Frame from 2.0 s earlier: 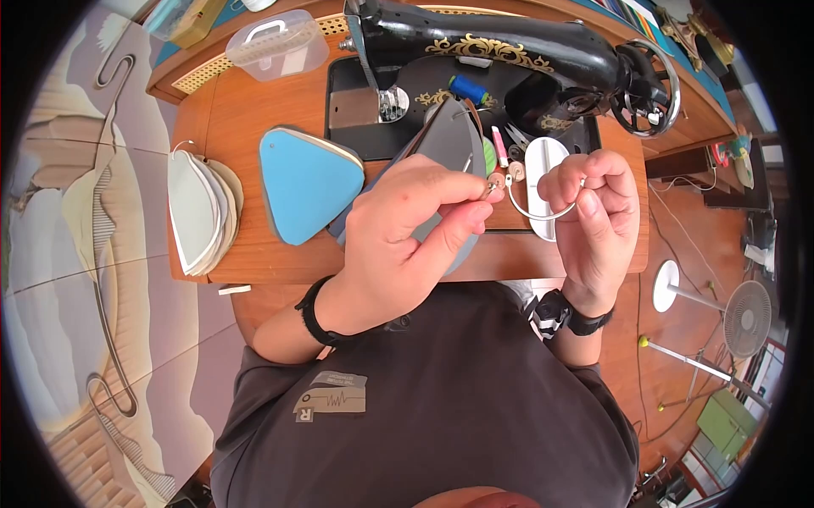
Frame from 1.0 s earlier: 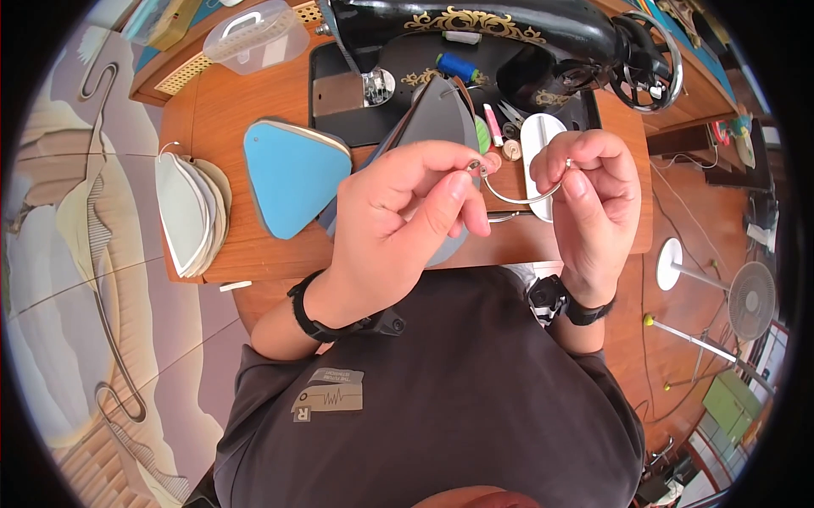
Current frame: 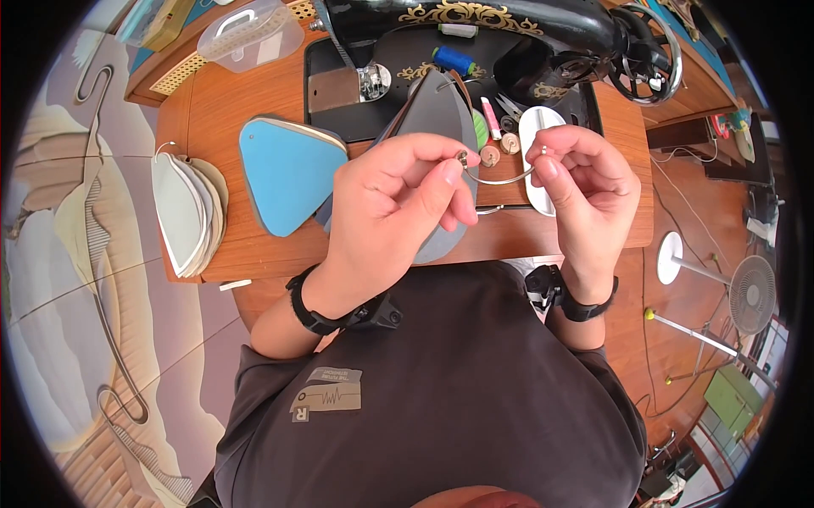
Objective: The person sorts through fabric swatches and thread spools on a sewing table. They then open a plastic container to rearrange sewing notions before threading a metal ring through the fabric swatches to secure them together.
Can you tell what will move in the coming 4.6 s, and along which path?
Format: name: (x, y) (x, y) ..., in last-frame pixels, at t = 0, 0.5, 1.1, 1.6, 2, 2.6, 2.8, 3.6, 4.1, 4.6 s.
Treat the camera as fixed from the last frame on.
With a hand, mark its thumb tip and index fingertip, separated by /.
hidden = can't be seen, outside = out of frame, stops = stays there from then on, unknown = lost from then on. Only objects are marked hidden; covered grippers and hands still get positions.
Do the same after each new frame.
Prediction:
silver metal ring half with notched tip: (463, 160) (475, 205) (448, 200) (448, 192) (455, 202) (458, 208) (460, 208) (460, 217) (460, 221) (444, 201)
silver metal ring half with eyelet: (502, 182) (498, 176) (545, 184) (525, 139) (506, 152) (487, 142) (485, 145) (488, 153) (491, 156) (528, 146)
left hand: (449, 164)/(471, 161) (444, 154)/(462, 150) (440, 152)/(457, 149) (443, 153)/(453, 149) (451, 167)/(460, 159) (458, 169)/(468, 164) (459, 171)/(469, 166) (458, 173)/(471, 172) (460, 176)/(471, 176) (442, 154)/(449, 151)
right hand: (537, 162)/(537, 131) (514, 175)/(506, 151) (542, 174)/(517, 160) (532, 147)/(520, 112) (522, 145)/(500, 138) (496, 146)/(488, 138) (494, 148)/(487, 140) (496, 156)/(483, 141) (496, 161)/(487, 146) (529, 149)/(525, 136)

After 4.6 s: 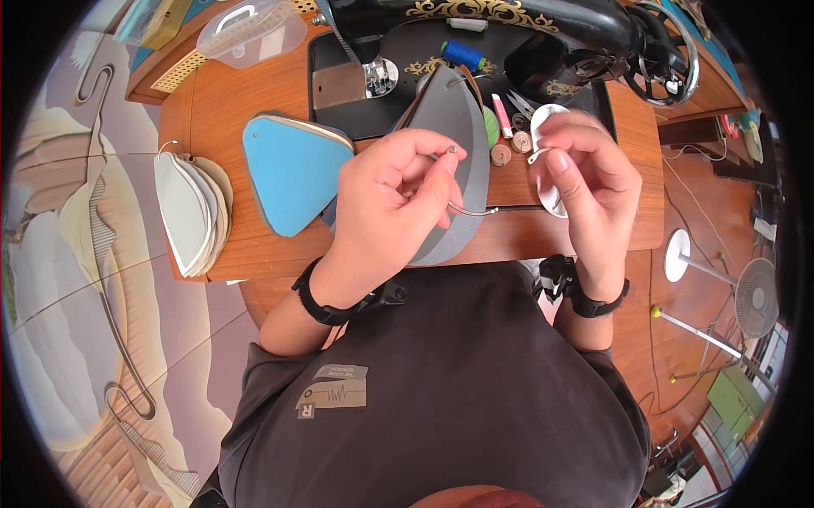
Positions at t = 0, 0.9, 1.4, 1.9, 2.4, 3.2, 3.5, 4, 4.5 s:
silver metal ring half with eyelet: (543, 151) (529, 202) (518, 201) (506, 203) (481, 153) (514, 142) (512, 149) (500, 143) (503, 143)
left hand: (453, 158)/(460, 154) (433, 146)/(440, 127) (448, 159)/(457, 139) (449, 168)/(457, 154) (449, 161)/(460, 165) (435, 166)/(433, 151) (438, 169)/(437, 154) (443, 179)/(441, 163) (445, 175)/(443, 158)
right hand: (544, 154)/(540, 140) (545, 171)/(529, 181) (526, 156)/(518, 165) (494, 158)/(490, 156) (476, 159)/(476, 156) (510, 160)/(488, 167) (503, 165)/(485, 171) (496, 166)/(484, 170) (496, 168)/(487, 177)

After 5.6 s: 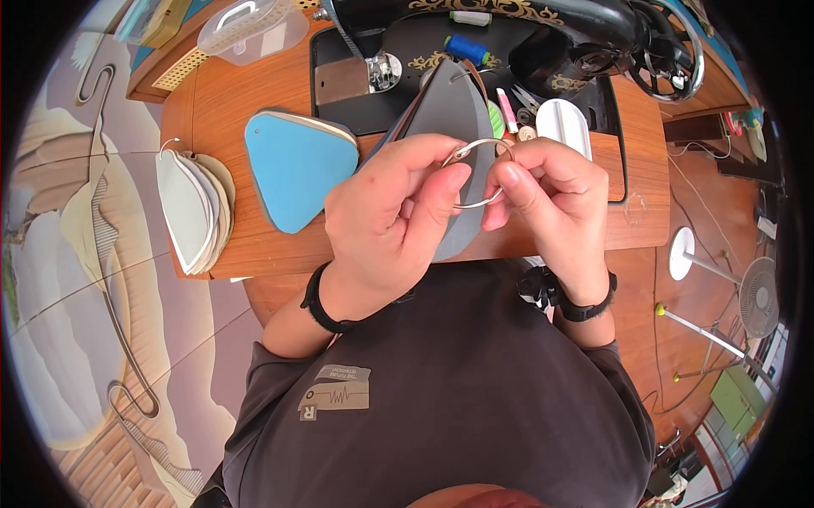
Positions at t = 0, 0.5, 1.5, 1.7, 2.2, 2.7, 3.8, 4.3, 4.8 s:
silver metal ring half with notched tip: (458, 206) (465, 213) (484, 196) (452, 138) (462, 155) (449, 135) (443, 241) (449, 220) (463, 196)
silver metal ring half with eyelet: (506, 147) (498, 160) (511, 184) (526, 192) (516, 213) (513, 218) (485, 190) (492, 179) (510, 161)
left hand: (447, 166)/(454, 142) (450, 177)/(447, 161) (484, 208)/(481, 188) (478, 212)/(480, 188) (475, 211)/(484, 189) (461, 200)/(490, 186) (439, 201)/(432, 192) (442, 193)/(447, 186) (457, 173)/(455, 169)
right hand: (494, 171)/(491, 178) (484, 183)/(470, 149) (499, 189)/(495, 160) (510, 200)/(506, 172) (504, 217)/(503, 190) (505, 221)/(502, 197) (476, 196)/(467, 180) (464, 185)/(460, 173) (479, 171)/(479, 157)

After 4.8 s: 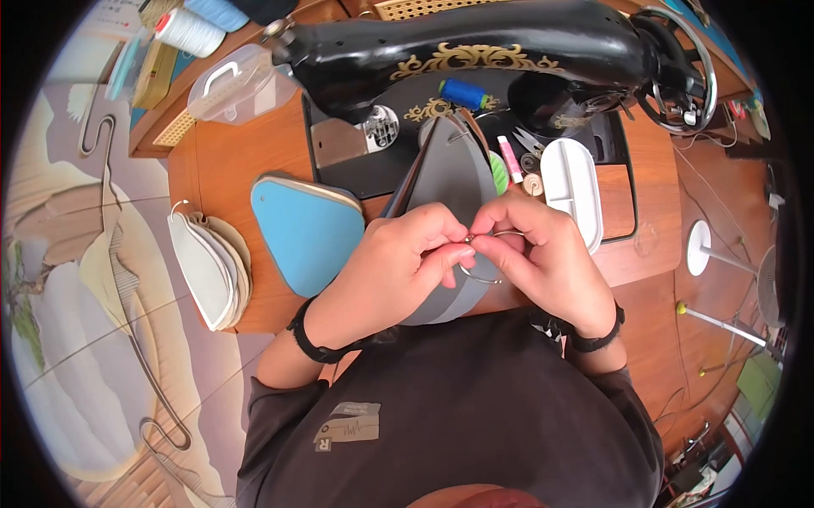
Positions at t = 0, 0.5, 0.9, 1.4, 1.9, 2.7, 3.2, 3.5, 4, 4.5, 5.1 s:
silver metal ring half with notched tip: (466, 272) (475, 263) (453, 295) (480, 283) (473, 289) (424, 265) (357, 295) (363, 319) (364, 316) (375, 302) (368, 300)
silver metal ring half with eyelet: (511, 232) (514, 225) (501, 241) (520, 249) (517, 255) (467, 234) (403, 257) (410, 283) (400, 279) (403, 264) (396, 263)
ring-bound light gray and beige swatches: (209, 269) (209, 269) (209, 269) (207, 268) (201, 275) (246, 300) (273, 298) (301, 300) (216, 324) (187, 330) (192, 322)
left hand: (459, 249)/(457, 245) (472, 240)/(469, 238) (443, 272)/(444, 256) (174, 224)/(176, 231) (170, 234)/(164, 220) (253, 302)/(202, 270) (284, 294)/(227, 257) (327, 301)/(280, 271) (199, 302)/(173, 278) (150, 311)/(143, 280) (154, 307)/(149, 269)
right hand: (481, 245)/(480, 231) (492, 239)/(494, 224) (477, 245)/(476, 237) (496, 246)/(501, 238) (489, 254)/(494, 247) (439, 238)/(443, 233) (368, 264)/(362, 246) (376, 290)/(369, 275) (375, 284)/(370, 274) (383, 268)/(379, 259) (375, 268)/(374, 257)

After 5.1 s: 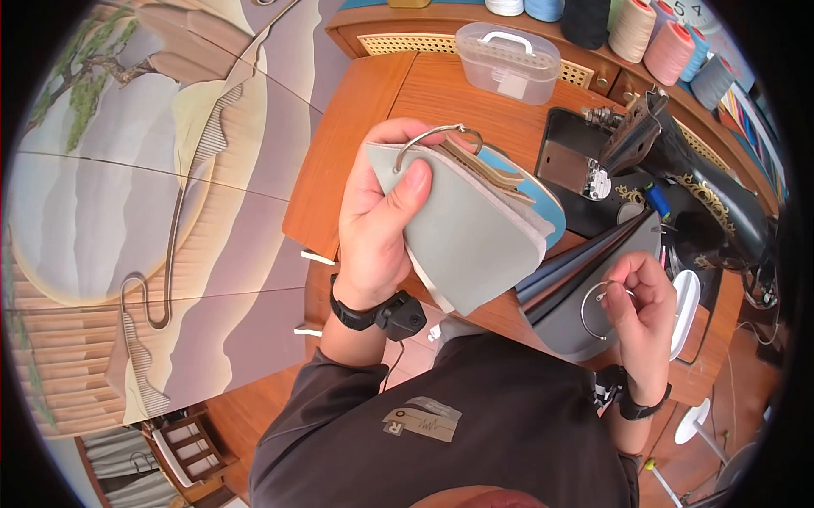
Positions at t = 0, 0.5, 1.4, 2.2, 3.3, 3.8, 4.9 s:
silver metal ring half with notched tip: (582, 309) (588, 312) (615, 294) (638, 302) (584, 336) (590, 329) (585, 342)
silver metal ring half with eyelet: (628, 292) (635, 295) (631, 288) (652, 297) (637, 311) (618, 326) (613, 336)
ring-bound light gray and beige swatches: (463, 222) (445, 199) (420, 204) (429, 205) (452, 214) stops
left hand: (420, 168)/(430, 128) (362, 112)/(397, 91) (348, 95)/(395, 86) (423, 134)/(398, 103) (596, 306)/(608, 293) (594, 299)/(604, 293) (604, 305)/(610, 296)
right hand: (608, 288)/(613, 279) (614, 290)/(619, 284) (640, 283)/(638, 276) (664, 292)/(661, 283) (615, 311)/(620, 295) (616, 302)/(622, 287) (617, 309)/(621, 301)

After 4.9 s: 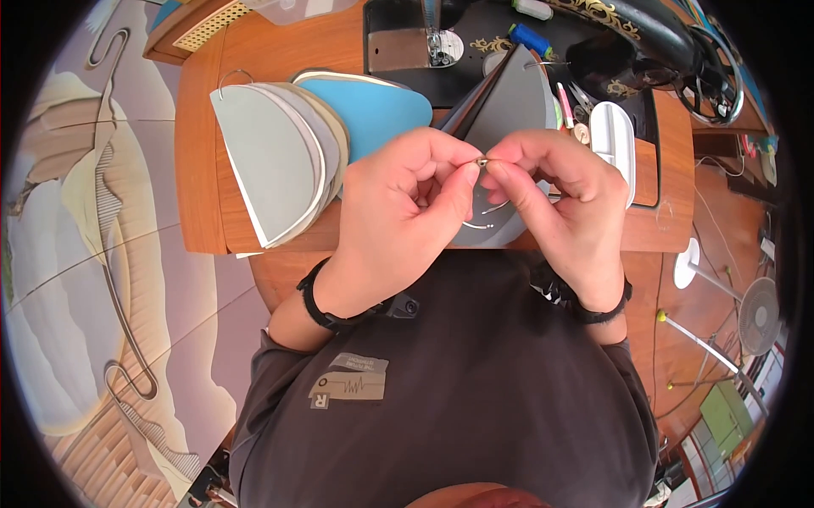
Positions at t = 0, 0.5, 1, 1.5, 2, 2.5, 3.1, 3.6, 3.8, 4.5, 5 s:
silver metal ring half with notched tip: (467, 225) (462, 229) (434, 248) (441, 236) (455, 213) (455, 213) (467, 205) (472, 185) (469, 191) (482, 200) (478, 206)
silver metal ring half with eyelet: (505, 203) (510, 214) (524, 238) (529, 235) (517, 203) (521, 172) (535, 115) (540, 182) (540, 179) (539, 188) (537, 193)
left hand: (470, 170)/(476, 156) (470, 178)/(477, 172) (466, 198)/(469, 202) (473, 192)/(482, 197) (467, 160)/(479, 156) (468, 158)/(481, 157) (473, 152)/(484, 147) (471, 121)/(478, 108) (464, 123)/(472, 112) (469, 130)/(488, 113) (472, 136)/(484, 119)
right hand: (492, 168)/(494, 155) (495, 174)/(499, 163) (505, 200)/(499, 183) (506, 194)/(510, 181) (510, 163)/(517, 153) (529, 167)/(533, 150) (527, 161)/(536, 150) (527, 137)/(530, 128) (528, 132)/(534, 125) (523, 130)/(528, 124) (518, 131)/(518, 123)

